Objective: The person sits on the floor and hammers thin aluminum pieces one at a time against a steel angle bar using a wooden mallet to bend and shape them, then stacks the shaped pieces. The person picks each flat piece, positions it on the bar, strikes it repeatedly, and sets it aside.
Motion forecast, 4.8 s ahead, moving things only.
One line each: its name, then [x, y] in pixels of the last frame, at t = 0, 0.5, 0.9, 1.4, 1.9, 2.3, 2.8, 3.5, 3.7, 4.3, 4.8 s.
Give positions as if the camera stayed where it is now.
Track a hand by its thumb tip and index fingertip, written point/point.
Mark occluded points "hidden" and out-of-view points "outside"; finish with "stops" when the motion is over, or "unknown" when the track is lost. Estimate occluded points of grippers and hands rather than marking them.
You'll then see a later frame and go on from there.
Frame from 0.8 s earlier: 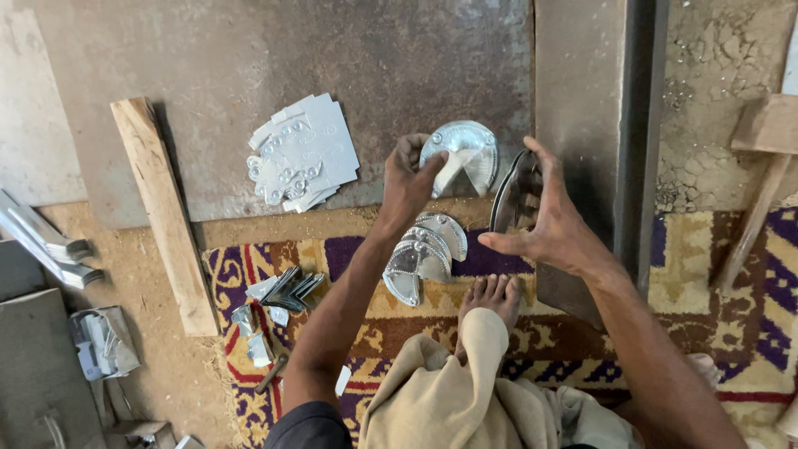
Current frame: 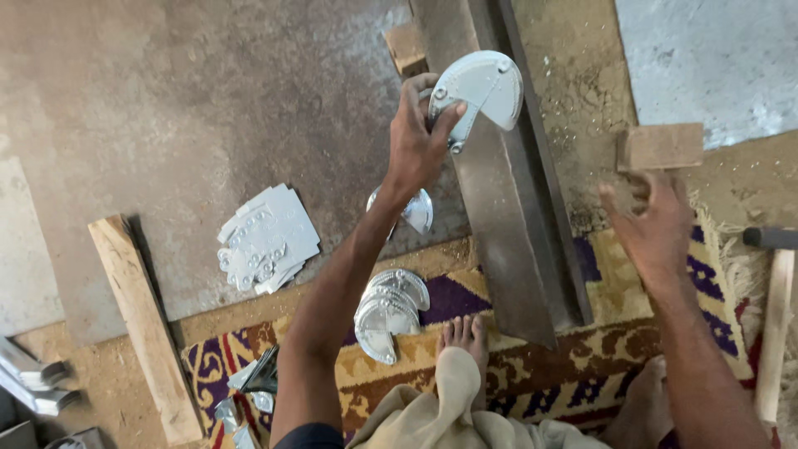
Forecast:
notched round aluminum pieces held together: [478, 92] [498, 92] [498, 93] [498, 91] [493, 92] [496, 91] [497, 92] [499, 110] stops
wooden mallet: [658, 160] [660, 178] [656, 127] [641, 87] [577, 101] [781, 118] [719, 45] [596, 78] [574, 79] [559, 60] [576, 67]
left hand: [457, 104]/[436, 84] [470, 99]/[474, 103] [468, 98]/[475, 103] [467, 99]/[474, 105] [467, 100]/[473, 104] [466, 100]/[474, 105] [468, 101]/[475, 105] [473, 116]/[481, 123] stops
right hand: [601, 191]/[631, 174] [657, 236]/[657, 245] [635, 209]/[626, 234] [607, 183]/[588, 207] [598, 187]/[585, 219] [740, 158]/[669, 175] [651, 168]/[623, 180] [604, 182]/[596, 182] [598, 180]/[582, 193] [588, 167]/[592, 181] [595, 190]/[596, 178]

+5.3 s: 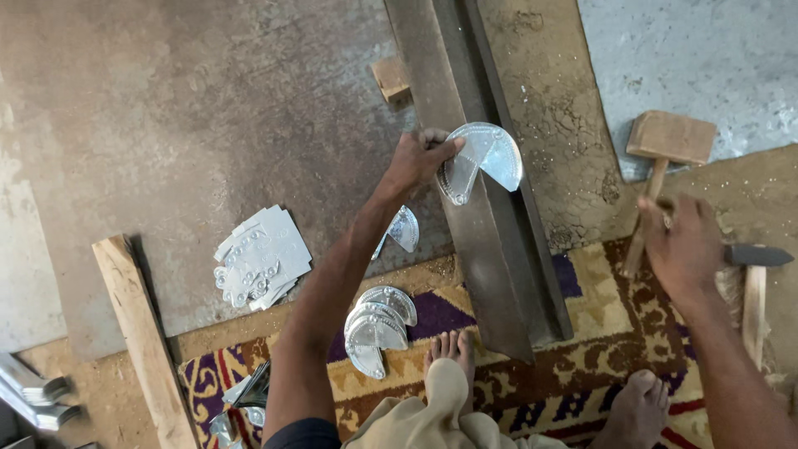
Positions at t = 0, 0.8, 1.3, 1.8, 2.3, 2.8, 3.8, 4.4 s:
notched round aluminum pieces held together: [480, 157] [478, 174] [479, 176] [470, 159] [471, 158] [472, 159] [494, 159] [465, 129]
wooden mallet: [662, 166] [665, 163] [665, 163] [664, 165] [564, 140] [646, 110] [582, 161] [594, 150]
left hand: [461, 141]/[457, 149] [468, 159]/[465, 163] [465, 162]/[462, 164] [460, 145]/[450, 146] [461, 141]/[452, 145] [463, 149]/[453, 152] [476, 178]/[521, 146] [459, 137]/[457, 149]
right hand: [635, 201]/[646, 211] [485, 146]/[484, 159] [630, 186]/[630, 195] [632, 220]/[648, 224] [573, 226]/[564, 245] [601, 206]/[584, 240] [572, 239]/[572, 244] [596, 240]/[575, 264]

